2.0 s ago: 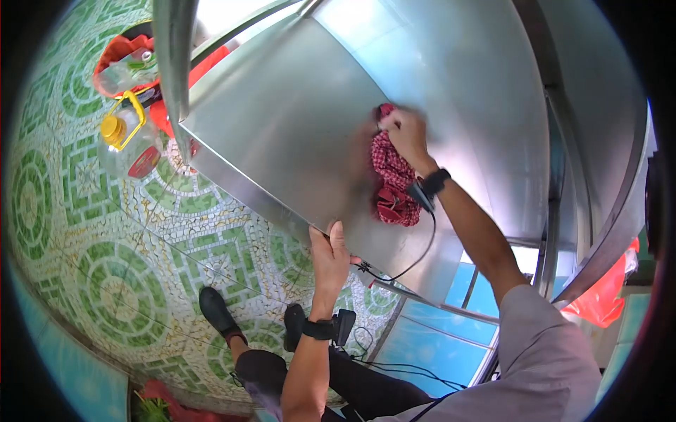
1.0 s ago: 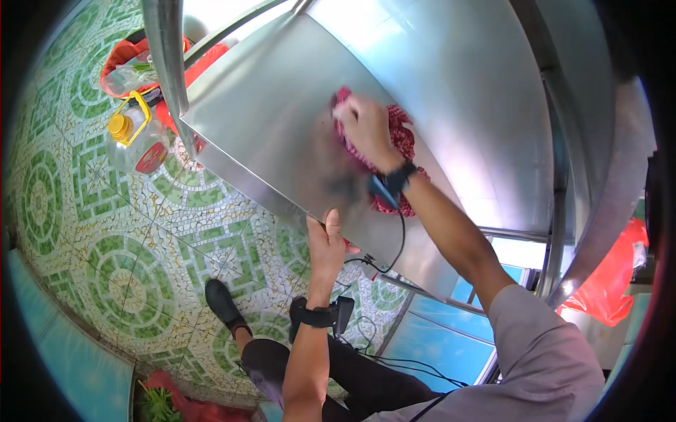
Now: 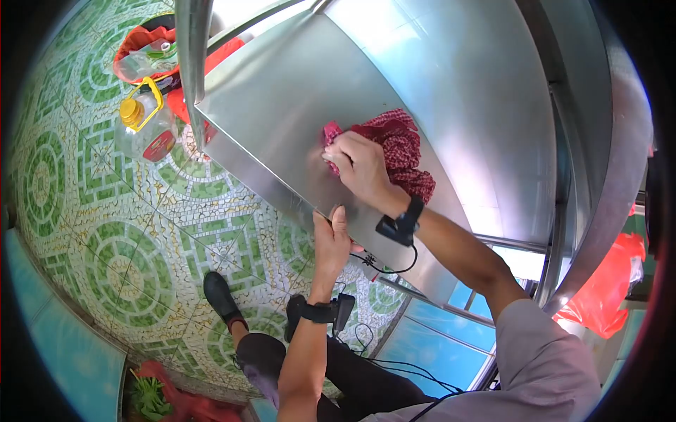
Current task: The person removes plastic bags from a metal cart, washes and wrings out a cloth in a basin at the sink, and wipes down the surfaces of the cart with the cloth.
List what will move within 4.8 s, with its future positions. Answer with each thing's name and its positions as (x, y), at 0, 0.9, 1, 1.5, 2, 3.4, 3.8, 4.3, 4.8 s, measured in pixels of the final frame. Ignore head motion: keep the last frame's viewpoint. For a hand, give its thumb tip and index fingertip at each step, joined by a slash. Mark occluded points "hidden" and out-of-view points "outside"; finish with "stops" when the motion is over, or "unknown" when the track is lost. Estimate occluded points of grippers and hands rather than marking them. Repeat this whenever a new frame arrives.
red checkered cloth: (393, 151) (409, 213) (405, 181) (376, 226) (270, 192) (289, 203) (408, 285) (458, 331) (428, 251)
left hand: (342, 208)/(335, 200) (339, 209)/(338, 211) (333, 212)/(340, 215) (288, 241)/(314, 236) (313, 340)/(322, 337) (279, 348)/(285, 347) (301, 361)/(304, 360) (432, 342)/(433, 326) (426, 327)/(407, 308)
right hand: (336, 137)/(336, 143) (415, 191)/(431, 182) (400, 141)/(415, 135) (371, 263)/(358, 252) (224, 148)/(203, 124) (326, 222)/(317, 182) (423, 296)/(431, 274) (470, 335)/(464, 317) (445, 239)/(439, 222)

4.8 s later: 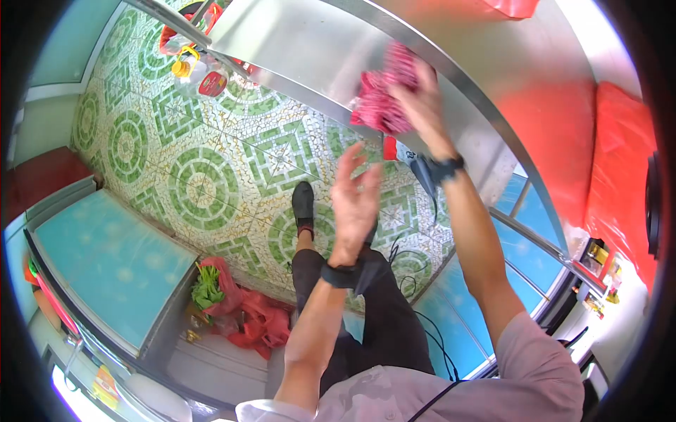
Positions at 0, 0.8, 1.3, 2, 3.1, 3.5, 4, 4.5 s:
red checkered cloth: (383, 95) (490, 144) (458, 72) (502, 164) hidden hidden hidden (464, 161)
left hand: (382, 171)/(365, 151) (365, 93)/(354, 75) (367, 90)/(351, 73) (365, 88)/(352, 73) (364, 125)/(349, 110) (352, 161)/(338, 146) (367, 128)/(360, 106) (423, 133)/(425, 105)
right hand: (396, 81)/(390, 67) (481, 140)/(488, 137) (469, 84)/(475, 78) (490, 175)/(501, 177) (452, 170)/(455, 159) (466, 186)/(469, 178) (440, 162)/(441, 155) (440, 166)/(445, 162)

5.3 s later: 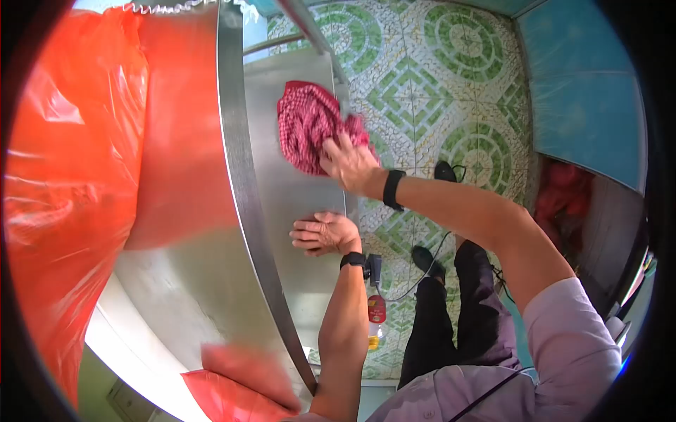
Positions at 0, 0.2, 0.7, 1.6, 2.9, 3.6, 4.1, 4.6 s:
red checkered cloth: (314, 127) (312, 103) (312, 70) (300, 70) (234, 155) (242, 100) (261, 78) (239, 170)
right hand: (335, 157)/(329, 148) (332, 131)/(325, 120) (326, 79)/(338, 66) (281, 81)/(281, 58) (230, 195)/(228, 192) (235, 112)/(234, 111) (229, 92)/(229, 81) (234, 187)/(231, 183)

